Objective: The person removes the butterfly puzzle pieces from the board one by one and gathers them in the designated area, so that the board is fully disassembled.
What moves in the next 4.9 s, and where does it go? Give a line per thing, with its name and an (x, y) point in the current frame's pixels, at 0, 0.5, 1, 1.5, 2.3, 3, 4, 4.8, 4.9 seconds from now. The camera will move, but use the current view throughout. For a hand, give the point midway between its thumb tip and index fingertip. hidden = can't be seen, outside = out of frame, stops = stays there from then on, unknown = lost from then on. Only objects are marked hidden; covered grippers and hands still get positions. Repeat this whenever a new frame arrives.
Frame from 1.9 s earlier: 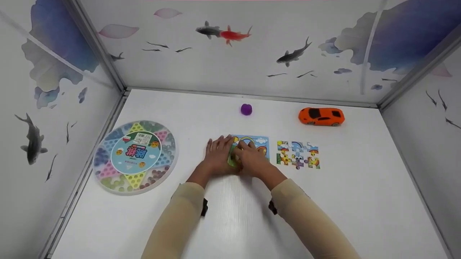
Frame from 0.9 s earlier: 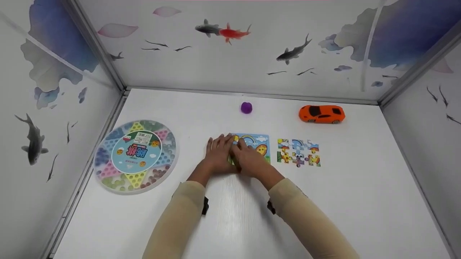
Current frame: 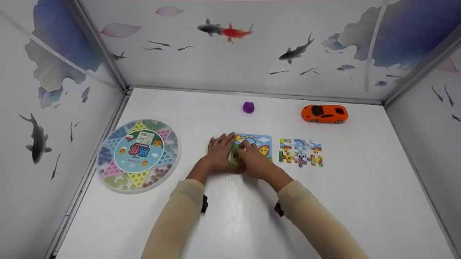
green corner puzzle piece with orange wing: (235, 159) (239, 158) (259, 162) (278, 170) (282, 175) (282, 175) hidden hidden hidden
right hand: (240, 162) (243, 160) (262, 168) (279, 177) (285, 181) (285, 180) (277, 171) (256, 165) (255, 164)

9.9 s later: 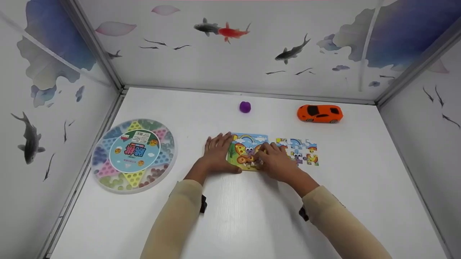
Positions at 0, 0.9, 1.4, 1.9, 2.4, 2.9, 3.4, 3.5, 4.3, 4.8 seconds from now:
edge puzzle piece with butterfly tail: (253, 163) (287, 167) (296, 172) (295, 172) (295, 172) (294, 172) (296, 172) (297, 172) (300, 171) (300, 171)
right hand: (259, 164) (290, 172) (300, 176) (299, 177) (298, 177) (297, 176) (292, 171) (288, 168) (260, 163) (259, 161)

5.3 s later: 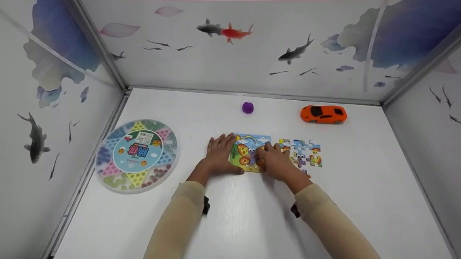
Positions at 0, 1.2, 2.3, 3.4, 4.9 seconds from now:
corner puzzle piece with orange wing: (261, 165) (262, 163) (273, 163) (310, 171) (316, 176)
right hand: (262, 163) (261, 164) (272, 165) (307, 173) (315, 180)

